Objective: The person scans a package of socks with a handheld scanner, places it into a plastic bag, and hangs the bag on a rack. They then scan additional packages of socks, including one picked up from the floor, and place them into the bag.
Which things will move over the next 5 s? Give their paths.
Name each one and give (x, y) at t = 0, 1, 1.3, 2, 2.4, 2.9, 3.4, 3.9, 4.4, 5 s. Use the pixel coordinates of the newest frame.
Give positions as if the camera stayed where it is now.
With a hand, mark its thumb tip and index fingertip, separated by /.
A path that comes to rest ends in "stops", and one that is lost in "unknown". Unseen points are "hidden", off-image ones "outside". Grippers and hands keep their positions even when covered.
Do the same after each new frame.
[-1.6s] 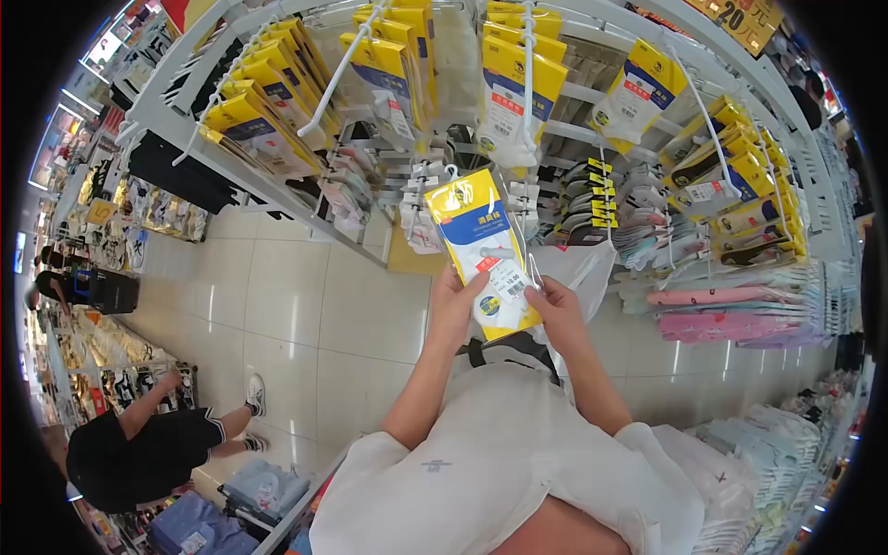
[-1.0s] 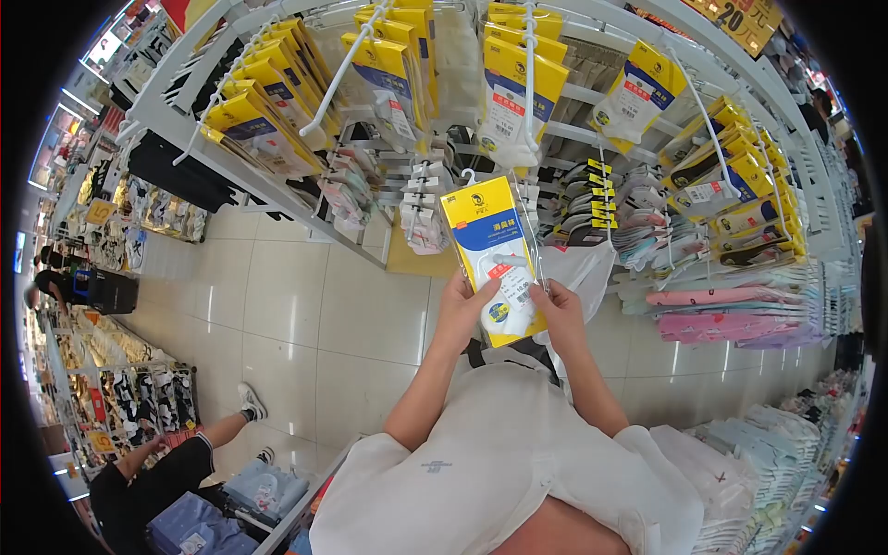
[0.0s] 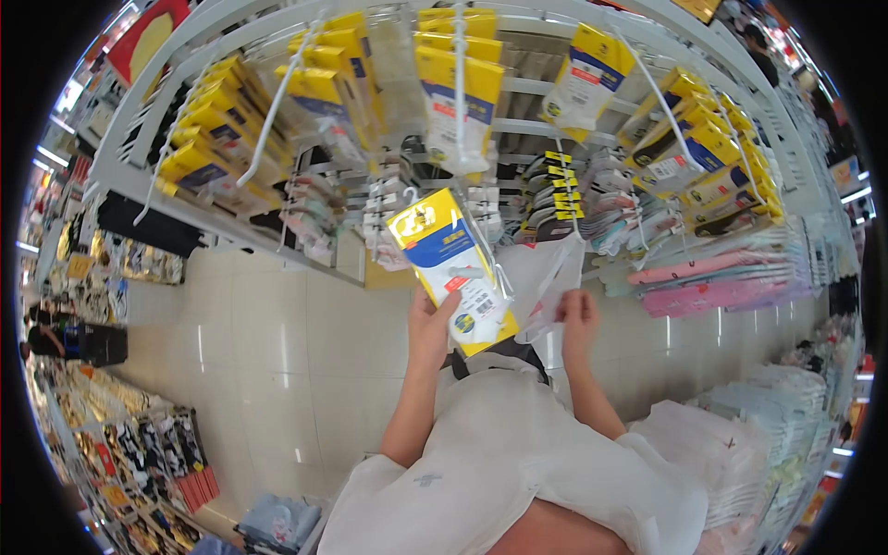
yellow and blue package of white socks: (452, 271) (517, 269) (569, 296) (563, 333) (553, 372) (577, 363) (564, 332) (532, 290) (542, 271) hidden
black handheld barcode scanner: hidden (606, 342) (606, 354) (618, 357) (589, 390) hidden hidden hidden hidden hidden
left hand: (457, 293)/(447, 273) (525, 298)/(516, 281) (576, 322)/(568, 305) (560, 353)/(558, 336) (556, 365)/(570, 367) (569, 367)/(559, 354) (522, 319)/(504, 318) (506, 312)/(500, 315) (507, 320)/(502, 321) (517, 327)/(512, 331)
right hand: (569, 295)/(562, 298) (603, 348)/(600, 347) (603, 379)/(603, 371) (613, 372)/(615, 369) (581, 391)/(588, 391) (599, 366)/(586, 359) (581, 334)/(568, 331) (546, 292)/(543, 295) (540, 270)/(543, 273) (508, 269)/(505, 267)

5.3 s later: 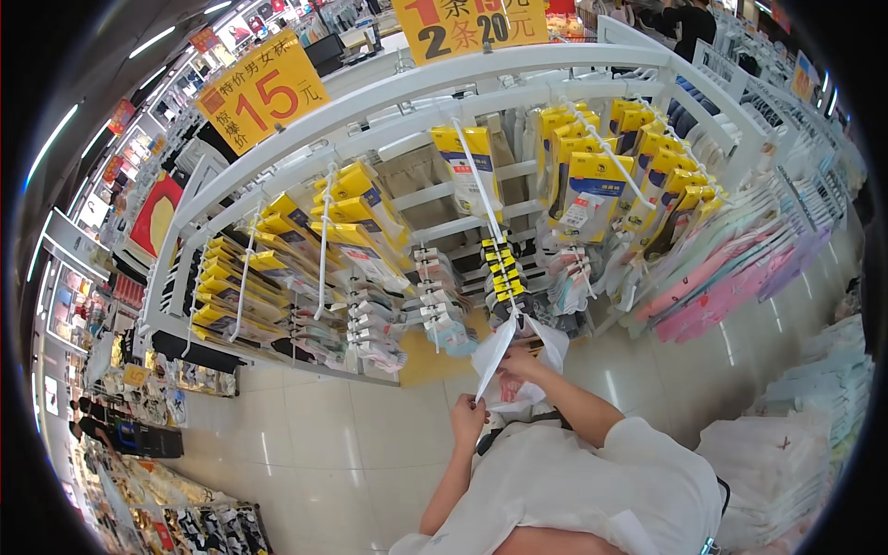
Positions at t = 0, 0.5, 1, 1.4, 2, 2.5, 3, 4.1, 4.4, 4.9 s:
yellow and blue package of white socks: (468, 171) (468, 171) (480, 179) (517, 296) (536, 352) (555, 357) (576, 355) (544, 348) (536, 348) (546, 341)
black handheld barcode scanner: hidden hidden hidden hidden hidden hidden hidden (625, 430) (618, 428) (632, 370)
left hand: (482, 398)/(479, 400) (485, 396)/(477, 399) (484, 403)/(474, 405) (471, 381)/(468, 380) (514, 353)/(518, 356) (547, 362)/(552, 364) (563, 362)/(561, 358) (550, 355)/(550, 346) (545, 360)/(545, 350) (562, 362)/(562, 354)
right hand: (495, 360)/(494, 361) (502, 229)/(518, 207) (490, 172)/(497, 178) (533, 278)/(531, 283) (568, 357)/(560, 362) (584, 355)/(578, 366) (601, 359)/(585, 396) (623, 393)/(634, 400) (610, 425)/(615, 436) (625, 390)/(628, 391)

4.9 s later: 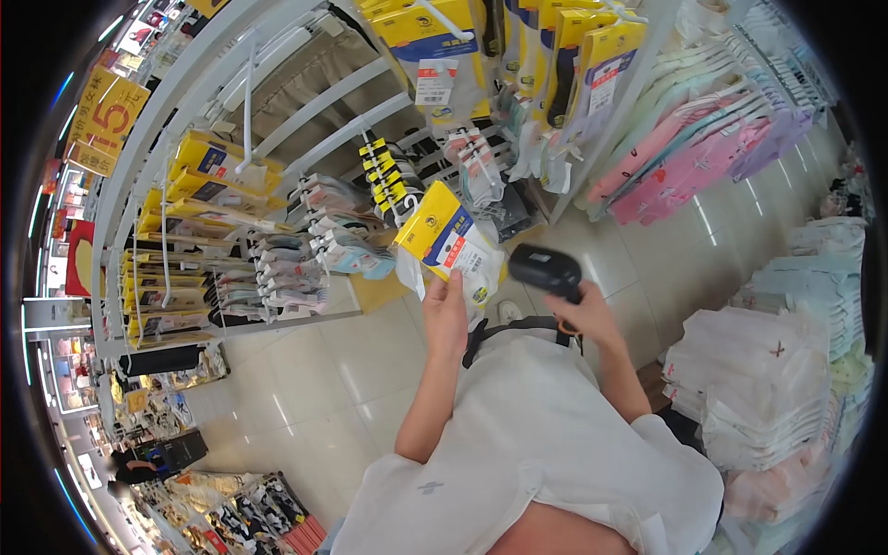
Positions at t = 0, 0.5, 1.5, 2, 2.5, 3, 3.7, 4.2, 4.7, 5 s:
yellow and blue package of white socks: (451, 246) (451, 244) (435, 288) (414, 263) (323, 99) (309, 88) stops
black handheld barcode scanner: (548, 275) (545, 275) (577, 333) hidden hidden hidden hidden hidden hidden hidden
white plastic bag: (413, 269) (413, 269) (413, 269) (413, 269) (413, 269) (413, 269) (424, 264) (411, 268) (379, 280) (361, 288)
left hand: (456, 274)/(461, 262) (456, 268)/(459, 256) (406, 277)/(431, 277) (395, 294)/(400, 296) (357, 318)/(358, 311) (375, 322)/(371, 318) (431, 313)/(426, 315) (412, 316)/(411, 316) (395, 318)/(394, 317) (381, 313)/(382, 311)
right hand: (549, 299)/(555, 299) (542, 302)/(547, 288) (552, 282)/(564, 276) (433, 246)/(425, 237) (331, 77)/(332, 70) (329, 89)/(338, 74) (455, 308)/(452, 298) (435, 276)/(427, 254) (435, 262)/(439, 257) (434, 266)/(436, 266)

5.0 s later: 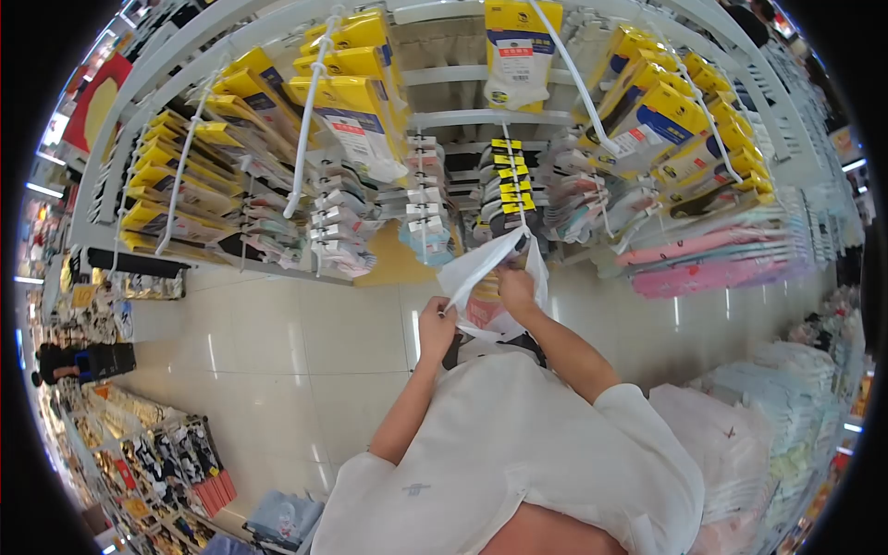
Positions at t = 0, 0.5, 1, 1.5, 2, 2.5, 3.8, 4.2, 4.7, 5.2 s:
yellow and blue package of white socks: hidden (497, 294) (507, 310) (540, 319) (488, 299) (477, 286) (520, 250) (549, 95) (533, 90) (513, 65)
white plastic bag: (493, 284) (499, 280) (477, 274) (479, 285) (493, 301) stops
left hand: (453, 307)/(452, 305) (440, 307)/(440, 304) (444, 303)/(440, 298) (454, 313)/(439, 294) (477, 312)/(477, 306) (472, 311)/(467, 290) (472, 283)/(477, 271) (448, 296)/(453, 293) (441, 300)/(447, 297) (452, 305)/(458, 303)
right hand: (501, 276)/(501, 277) (535, 277)/(540, 279) (531, 299)/(531, 292) (569, 310)/(570, 302) (513, 318)/(518, 289) (506, 323)/(503, 307) (548, 267)/(553, 250) (585, 123)/(596, 107) (564, 107)/(568, 98) (566, 161)/(581, 143)

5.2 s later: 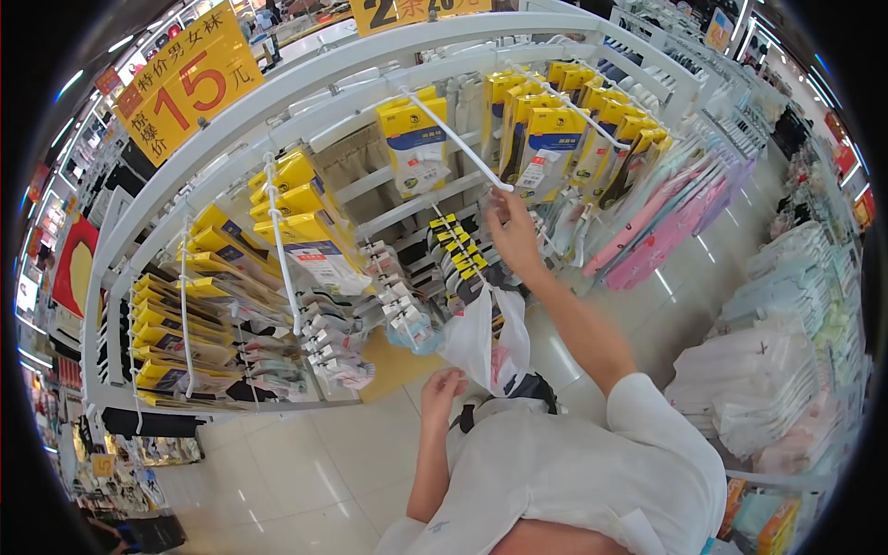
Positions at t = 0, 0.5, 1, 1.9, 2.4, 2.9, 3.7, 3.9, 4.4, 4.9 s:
yellow and blue package of white socks: hidden hidden hidden (490, 340) (540, 363) (549, 334) (566, 341) (576, 335) (565, 310) (534, 325)
left hand: (454, 374)/(459, 371) (480, 368)/(456, 359) (467, 372)/(463, 365) (437, 367)/(436, 358) (455, 367)/(444, 357) (510, 358)/(495, 347) (547, 347)/(560, 319) (550, 342)/(575, 319) (562, 334)/(557, 322) (539, 345)/(529, 333)
right hand: (492, 213)/(496, 192) (509, 358)/(508, 347) (473, 341)/(474, 340) (517, 332)/(514, 332) (571, 357)/(571, 357) (579, 333)/(577, 334) (593, 385)/(599, 370) (605, 380)/(606, 358) (604, 324)/(593, 312) (593, 392)/(601, 395)

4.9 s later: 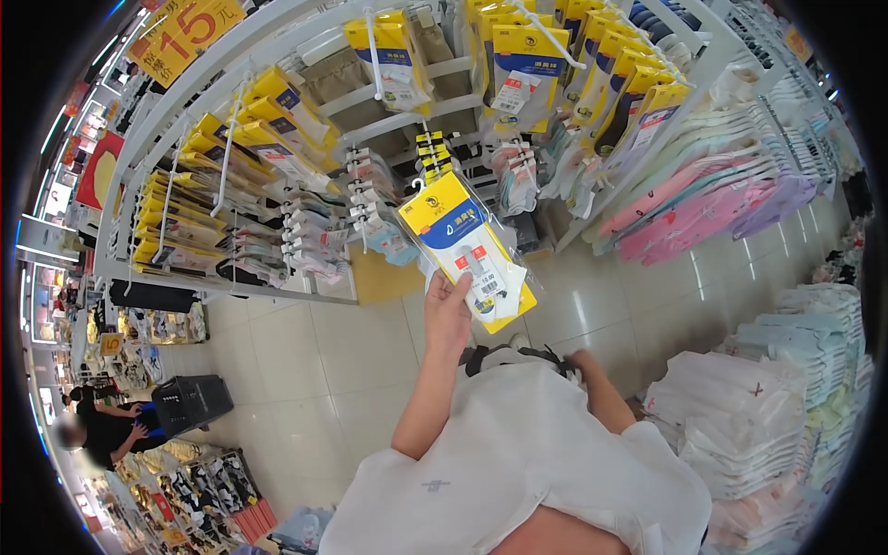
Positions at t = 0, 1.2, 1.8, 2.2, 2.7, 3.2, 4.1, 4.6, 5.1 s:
yellow and blue package of white socks: (468, 254) (483, 265) (463, 294) (481, 250) (451, 106) (428, 94) (413, 78) stops
black handheld barcode scanner: (572, 366) (593, 302) hidden hidden hidden hidden hidden hidden hidden
white plastic bag: (430, 271) (430, 271) (430, 271) (430, 271) (451, 265) (436, 262) (445, 252) (439, 254) (433, 254)
left hand: (466, 277)/(461, 262) (478, 276)/(481, 266) (473, 286)/(498, 276) (454, 265)/(462, 264) (417, 267)/(424, 266) (393, 270)/(402, 271) (423, 290)/(418, 282) (404, 291)/(402, 279) (396, 289)/(394, 276)
right hand: (560, 355)/(570, 361) (582, 312)/(587, 316) (556, 319)/(565, 318) (503, 255)/(498, 245) (458, 98)/(465, 76) (425, 89)/(435, 67) (444, 288)/(443, 277) (444, 288)/(456, 257) (443, 257)/(444, 251)

